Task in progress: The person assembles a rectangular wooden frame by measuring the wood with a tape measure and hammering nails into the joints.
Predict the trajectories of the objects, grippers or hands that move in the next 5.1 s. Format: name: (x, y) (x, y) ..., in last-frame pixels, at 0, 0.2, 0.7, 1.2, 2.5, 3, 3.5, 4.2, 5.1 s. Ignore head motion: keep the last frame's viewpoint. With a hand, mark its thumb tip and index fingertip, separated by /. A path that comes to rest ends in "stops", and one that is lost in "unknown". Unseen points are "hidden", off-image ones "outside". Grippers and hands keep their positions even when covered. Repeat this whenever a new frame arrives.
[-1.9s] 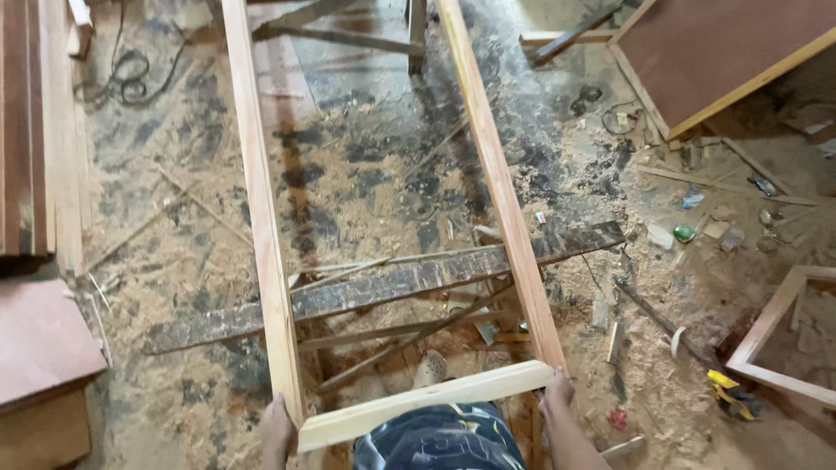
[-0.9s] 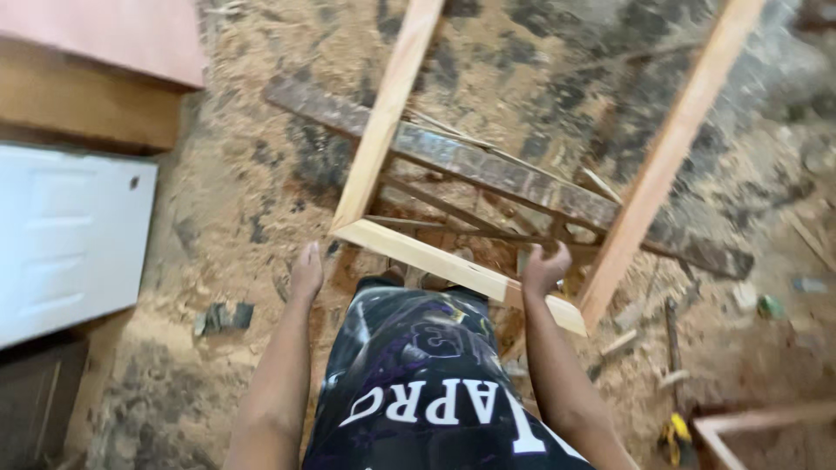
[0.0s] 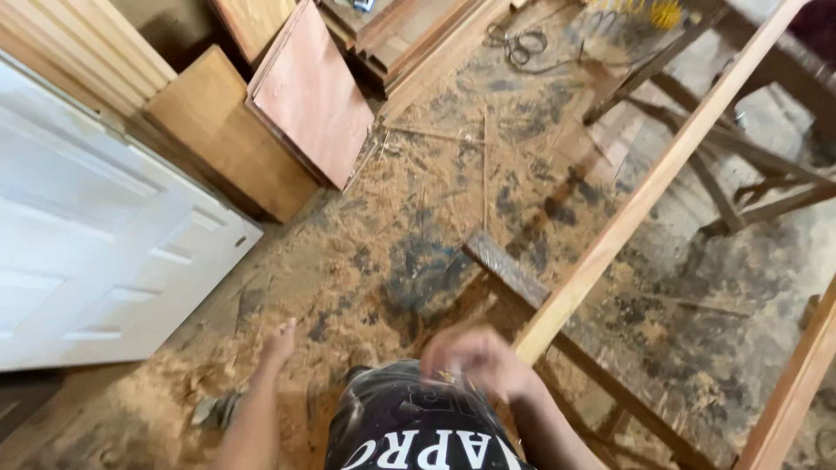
blue and black tape measure: hidden hidden outside outside (502, 34) (467, 116) (474, 178) (446, 288) (450, 341)
left hand: (299, 312)/(293, 321) (311, 266)/(306, 276) (347, 122)/(344, 139) outside outside (475, 53)/(497, 86) (534, 162)/(504, 167) (485, 290)/(491, 306) (452, 357)/(445, 355)
right hand: (466, 321)/(466, 319) (476, 311)/(457, 312) outside outside outside/(531, 7) (473, 58)/(478, 67) (516, 129)/(522, 166) (474, 281)/(467, 303) outside

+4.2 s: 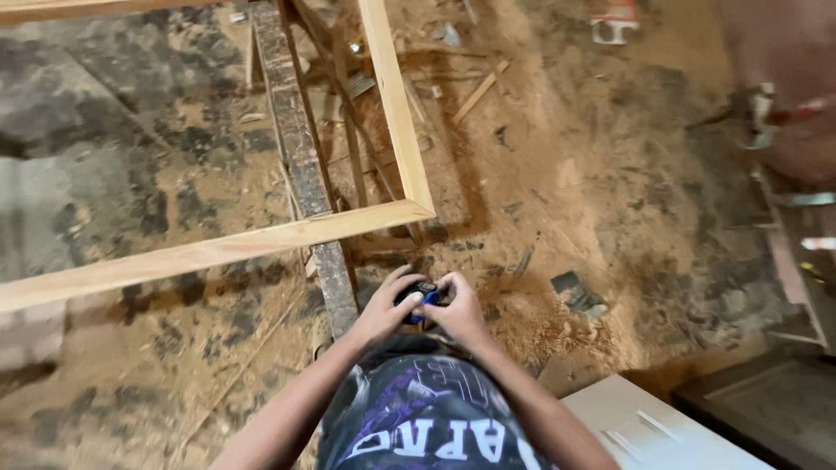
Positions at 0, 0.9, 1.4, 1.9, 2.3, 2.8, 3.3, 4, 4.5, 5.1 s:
blue and black tape measure: (418, 302) (473, 265) (461, 244) (459, 303) (454, 303) (440, 326) (445, 330) (462, 339) (476, 340) (466, 347)
left hand: (419, 294)/(419, 272) (477, 249)/(477, 253) (450, 189)/(449, 196) (392, 92)/(399, 99) (409, 148)/(413, 153) (429, 248)/(432, 253) (428, 246)/(436, 252) (434, 248)/(434, 256) (437, 226)/(438, 233) (431, 228)/(433, 232)
right hand: (419, 307)/(440, 291) (636, 11)/outside (460, 201)/(453, 212) (446, 263)/(437, 274) (444, 263)/(436, 278) (434, 290)/(427, 299) (442, 299)/(435, 310) (449, 299)/(442, 311) (459, 294)/(452, 307) (450, 298)/(442, 310)

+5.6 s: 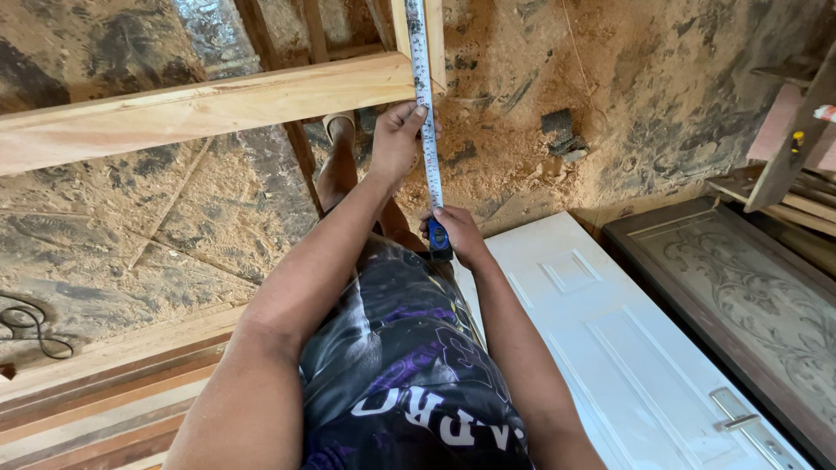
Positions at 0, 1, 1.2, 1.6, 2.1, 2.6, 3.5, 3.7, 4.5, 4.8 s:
blue and black tape measure: (438, 236) (438, 236) (436, 236) (424, 235) (443, 323) (322, 360) (221, 441) (204, 464) hidden hidden
left hand: (423, 106)/(436, 114) (424, 106)/(436, 114) (423, 107)/(435, 115) (420, 98)/(430, 106) (31, 372)/(76, 354) (281, 350)/(287, 324) (195, 449)/(201, 439) (193, 468)/(194, 460) (165, 469)/(167, 457) outside
right hand: (436, 210)/(424, 220) (436, 209)/(424, 219) (435, 209)/(424, 219) (420, 204)/(408, 213) (433, 284)/(414, 266) (327, 407)/(269, 376) outside/(176, 462) outside/(137, 466) outside outside

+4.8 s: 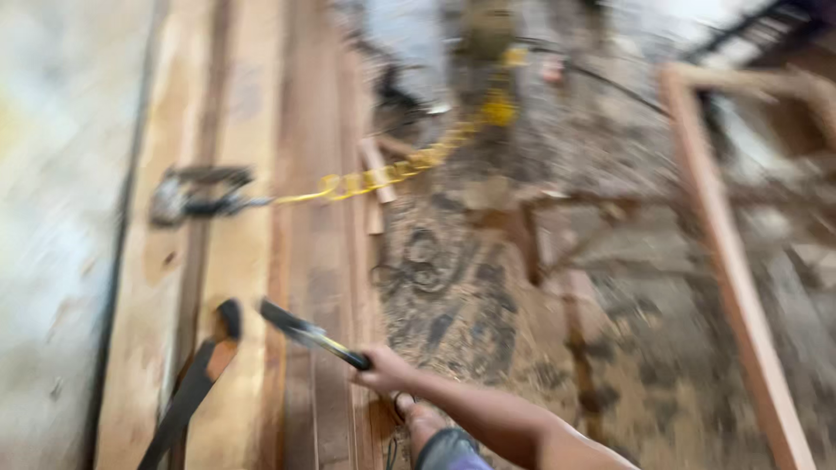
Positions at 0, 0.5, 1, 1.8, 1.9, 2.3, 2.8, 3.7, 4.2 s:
rectangular wooden frame: (734, 274) (734, 274) (734, 274) (734, 274) outside outside outside outside outside
claw hammer with yellow and black handle: (320, 341) outside outside outside outside outside outside outside outside
left hand: (345, 438)/(358, 440) outside outside outside outside outside outside outside outside
right hand: (352, 377)/(356, 370) outside outside outside outside outside outside outside outside

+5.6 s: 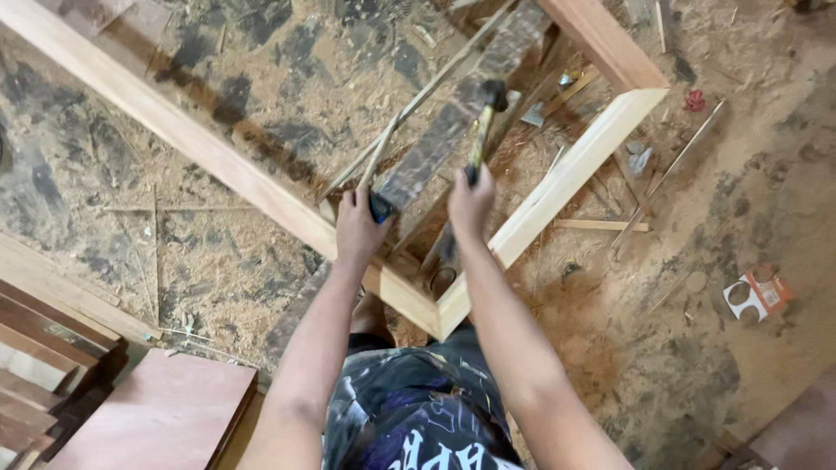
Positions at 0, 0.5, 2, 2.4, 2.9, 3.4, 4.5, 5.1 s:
blue and black tape measure: (379, 208) (312, 288) (387, 356) (414, 347) (455, 362) (420, 396) (393, 346) (410, 322)
claw hammer with yellow and black handle: (481, 141) (437, 137) (404, 174) stops
left hand: (395, 216)/(366, 180) (323, 294)/(305, 266) (377, 325)/(400, 336) (419, 365)/(405, 341) (458, 371)/(458, 335) (398, 369)/(391, 367) (405, 330)/(397, 336) (416, 327)/(412, 323)
right hand: (457, 172)/(461, 172) (412, 159)/(448, 148) (384, 389)/(392, 351) (431, 345)/(433, 344) (620, 286)/(627, 275) (750, 51)/(751, 53) (544, 332)/(542, 332) (504, 314)/(496, 317)

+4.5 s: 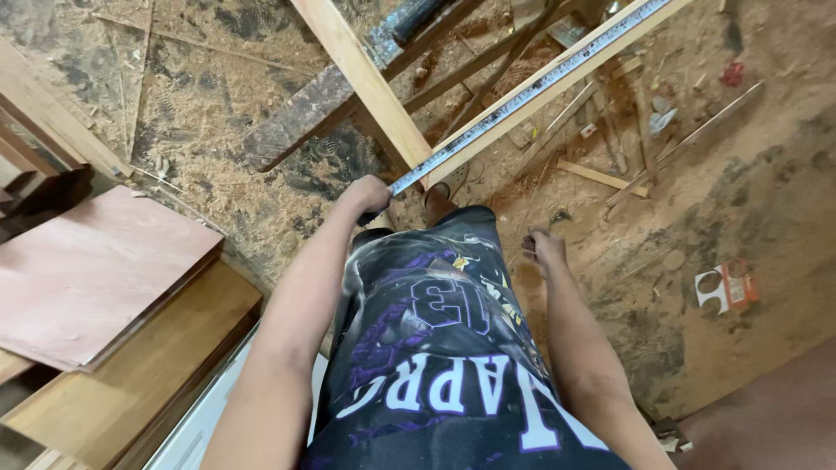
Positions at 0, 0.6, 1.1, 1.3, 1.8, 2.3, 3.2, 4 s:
blue and black tape measure: (374, 206) (395, 190) (291, 191) (195, 205) (47, 113) outside outside outside
left hand: (390, 190)/(380, 198) (401, 194)/(397, 191) (312, 180)/(312, 182) (222, 196)/(231, 194) (78, 104)/(94, 108) outside outside outside
right hand: (528, 225)/(526, 226) (496, 184)/(487, 190) (368, 112)/(364, 140) (253, 114)/(256, 141) outside outside outside outside

